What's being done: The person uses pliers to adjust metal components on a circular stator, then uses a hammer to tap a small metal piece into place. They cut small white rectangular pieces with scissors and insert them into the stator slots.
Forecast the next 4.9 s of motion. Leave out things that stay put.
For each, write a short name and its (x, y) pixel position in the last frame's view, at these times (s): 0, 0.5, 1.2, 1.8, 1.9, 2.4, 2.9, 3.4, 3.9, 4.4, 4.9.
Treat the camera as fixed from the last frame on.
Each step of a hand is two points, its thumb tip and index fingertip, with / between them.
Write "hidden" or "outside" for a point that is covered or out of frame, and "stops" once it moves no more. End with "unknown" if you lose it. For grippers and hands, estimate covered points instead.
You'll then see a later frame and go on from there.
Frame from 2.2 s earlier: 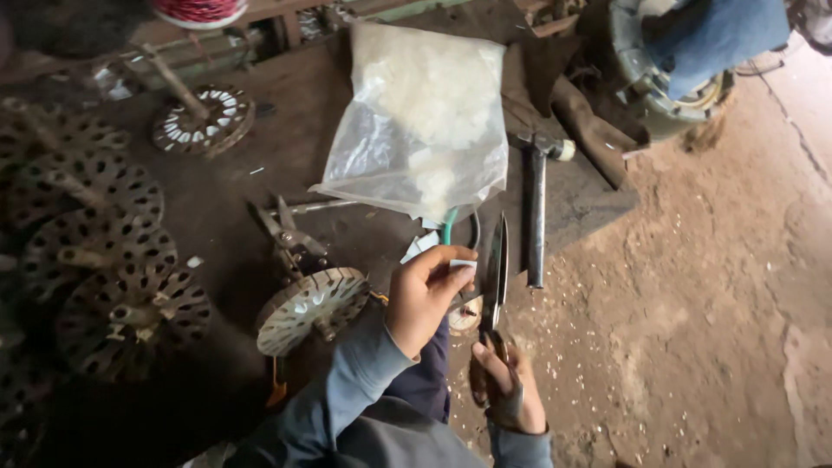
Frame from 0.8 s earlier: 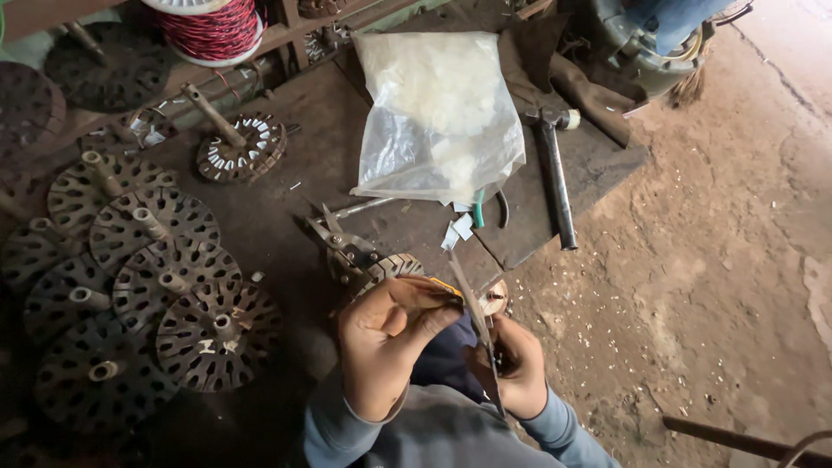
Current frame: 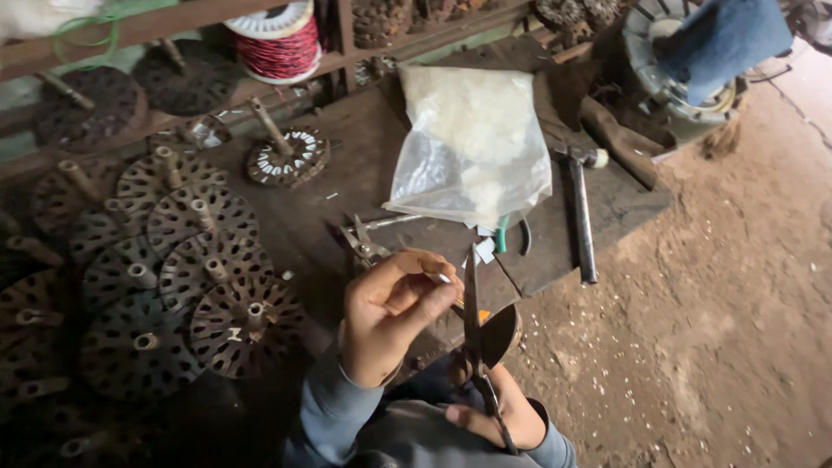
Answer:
large metal scissors: (477, 358) (442, 364) (436, 347) (457, 353) (458, 353) (520, 297) (542, 218) (566, 216) stops
small white insulation piece: (443, 278) (408, 277) (427, 250) (464, 281) (461, 274) (418, 243) (448, 241) (493, 300) (496, 350) (461, 365) (449, 322)
left hand: (448, 298)/(447, 277) (400, 266)/(401, 248) (427, 260)/(430, 235) (454, 284)/(454, 263) (451, 275)/(450, 253) (404, 237)/(409, 229) (440, 253)/(445, 229) (476, 314)/(470, 295) (478, 358)/(463, 359) (435, 368)/(420, 363) (398, 350)/(390, 349)
right hand: (452, 414)/(452, 363) (428, 440)/(420, 389) (405, 414)/(426, 385) (422, 390)/(448, 403) (421, 393)/(450, 400) (490, 322)/(503, 324) (529, 248)/(538, 233) (515, 311)/(519, 297) (521, 362)/(520, 351) (496, 380)/(494, 368) (462, 340)/(466, 334)

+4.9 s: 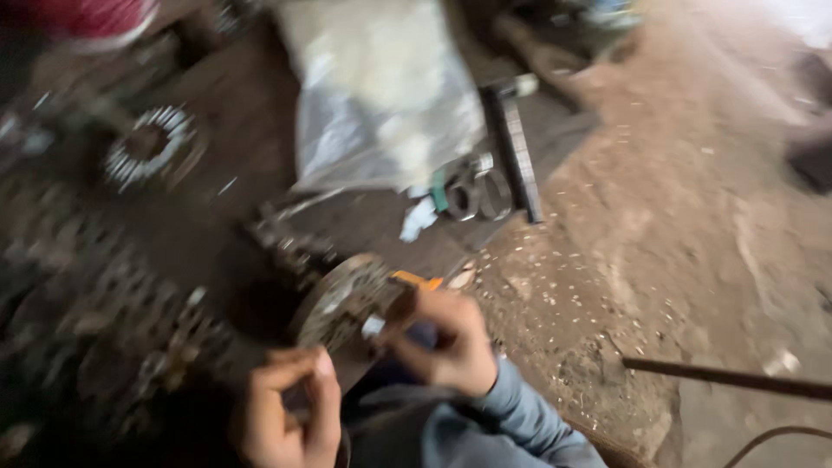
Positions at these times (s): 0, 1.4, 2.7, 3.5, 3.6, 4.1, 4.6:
slotted circular stator with shaft: (341, 306) (328, 312) (346, 333) (363, 348) (366, 349) (373, 347) (376, 348)
left hand: (325, 371)/(315, 372) (326, 326)/(312, 313) (338, 343)/(329, 321) (349, 355)/(340, 337) stops
right hand: (391, 341)/(394, 335) (366, 311)/(365, 277) (390, 330)/(383, 304) (398, 330)/(377, 320) (399, 333)/(378, 321) (398, 331)/(384, 325) (389, 335)/(385, 327)

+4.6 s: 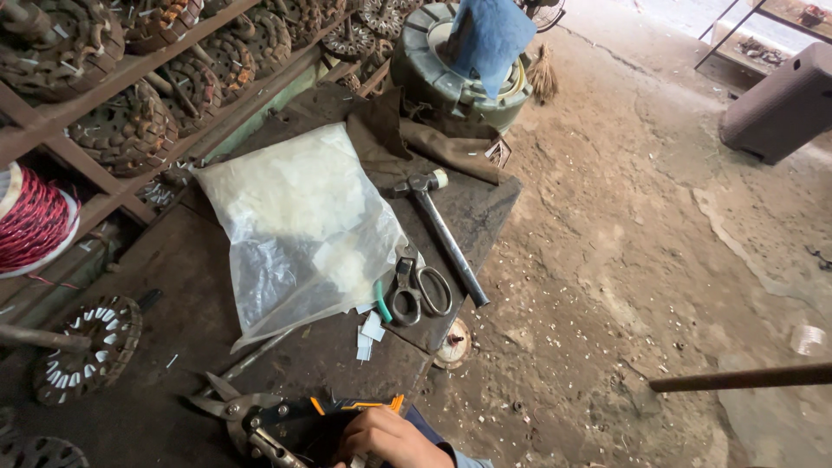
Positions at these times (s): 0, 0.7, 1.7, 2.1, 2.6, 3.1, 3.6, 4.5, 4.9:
slotted circular stator with shaft: (360, 461) (357, 463) outside outside outside outside outside (311, 460) outside
left hand: (337, 464)/(327, 444) (340, 452)/(329, 431) outside outside outside outside outside (348, 446)/(336, 426) (360, 434)/(353, 419)
right hand: (355, 463)/(352, 453) (359, 461)/(346, 449) outside outside/(362, 467) outside/(368, 466) outside outside/(355, 455) (335, 452)/(326, 400) (391, 369)/(391, 335)

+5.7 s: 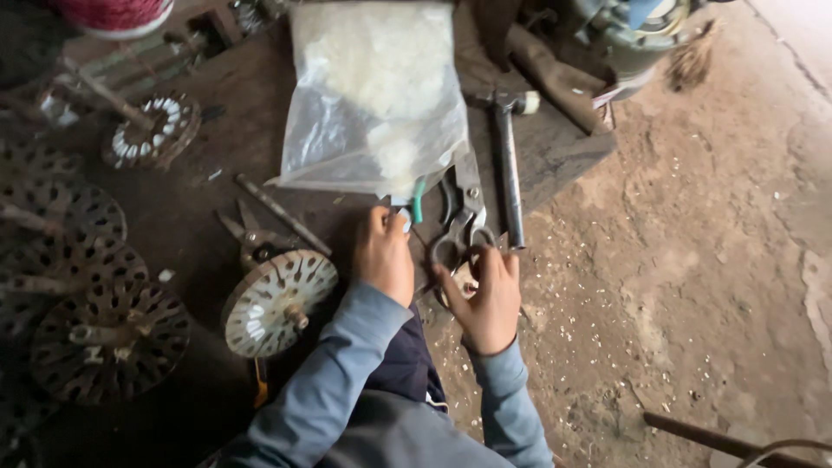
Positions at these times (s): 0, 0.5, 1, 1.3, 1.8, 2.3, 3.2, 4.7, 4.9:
large metal scissors: (469, 218) (480, 239) (449, 279) (419, 289) (401, 302) (412, 318) (419, 325) (398, 379) (392, 378)
small white insulation piece: (404, 221) (410, 241) (429, 259) (420, 266) (403, 278) (382, 293) (378, 313) (297, 321) (309, 314)
left hand: (403, 237)/(404, 224) (422, 242)/(420, 234) (436, 275)/(434, 254) (399, 288)/(393, 260) (368, 292)/(360, 264) (368, 313)/(361, 288) (372, 333)/(368, 297) (294, 321)/(281, 311) (309, 319)/(302, 299)
right hand: (441, 271)/(469, 257) (466, 282)/(471, 270) (443, 343)/(447, 289) (402, 365)/(432, 289) (390, 346)/(401, 309) (392, 357)/(412, 303) (411, 353)/(425, 320) (381, 457)/(387, 425) (371, 466)/(382, 430)

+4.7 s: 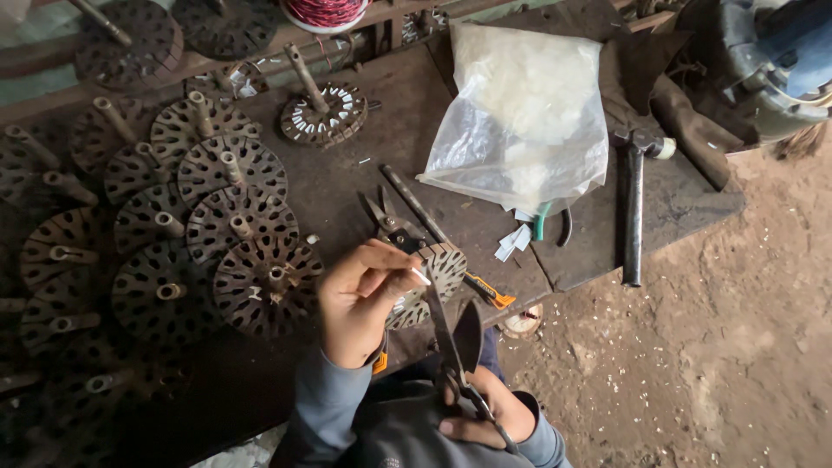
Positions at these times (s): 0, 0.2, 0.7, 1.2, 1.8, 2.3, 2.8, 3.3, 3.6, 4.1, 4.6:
large metal scissors: (458, 371) (454, 368) (467, 345) (475, 346) (465, 339) (460, 346) (455, 349) (472, 354) (480, 354) (481, 341) (593, 228)
small white insulation piece: (421, 277) (432, 273) (474, 285) (491, 299) (439, 272) (413, 285) (450, 269) (477, 290) (477, 281) (483, 276) (459, 268)
left hand: (418, 276)/(411, 264) (432, 278)/(429, 258) (463, 291)/(462, 269) (478, 303)/(475, 284) (440, 287)/(418, 236) (444, 286)/(428, 274) (445, 280)/(436, 259) (462, 293)/(456, 268) (471, 295)/(468, 269) (473, 279)/(473, 259) (450, 282)/(443, 251)
right hand: (444, 433)/(454, 405) (437, 437)/(452, 408) (427, 396)/(436, 351) (436, 387)/(451, 386) (441, 395)/(444, 384) (437, 398)/(443, 383) (432, 404)/(438, 384) (434, 403)/(461, 393) (444, 389)/(473, 395) (445, 385)/(469, 394) (578, 268)/(573, 257)

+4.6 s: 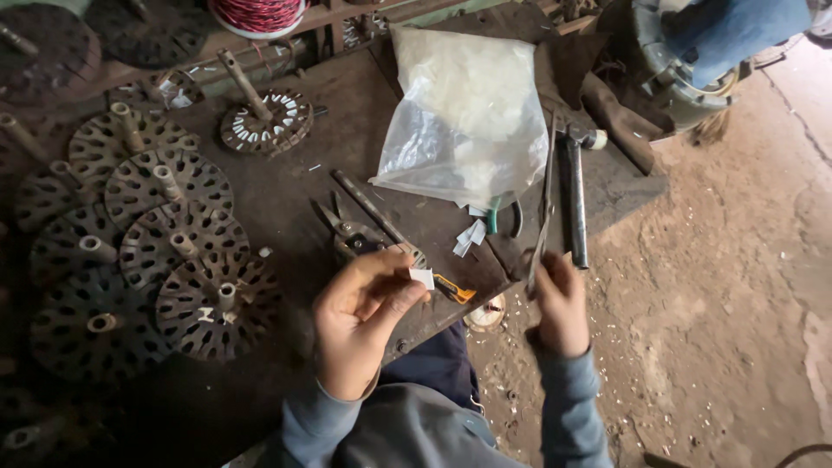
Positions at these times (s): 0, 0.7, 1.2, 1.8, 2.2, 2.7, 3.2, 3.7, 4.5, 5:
large metal scissors: (543, 227) (536, 204) (536, 204) (536, 204) (536, 204) (536, 204) (536, 204) (536, 204) (541, 193) (536, 237)
slotted circular stator with shaft: (411, 257) (411, 257) (411, 257) (411, 257) (351, 231) (355, 243) (361, 263) (369, 267) (384, 267) (384, 267)
small white insulation piece: (421, 278) (454, 296) (435, 318) (383, 296) (381, 284) (378, 269) hidden hidden hidden hidden
left hand: (414, 293)/(405, 262) (445, 303)/(442, 291) (433, 330)/(429, 335) (355, 312)/(354, 297) (348, 272)/(339, 252) (349, 278)/(339, 257) (367, 279)/(347, 260) (370, 275)/(352, 260) (474, 262)/(477, 238) (491, 222)/(488, 200)
right hand: (533, 266)/(527, 256) (465, 308)/(469, 299) (453, 321)/(448, 314) (395, 303)/(398, 296) (383, 274)/(381, 261) (373, 288)/(388, 252) (384, 277)/(389, 235) (387, 277)/(394, 237) (530, 207)/(545, 196) (521, 260)/(546, 253)

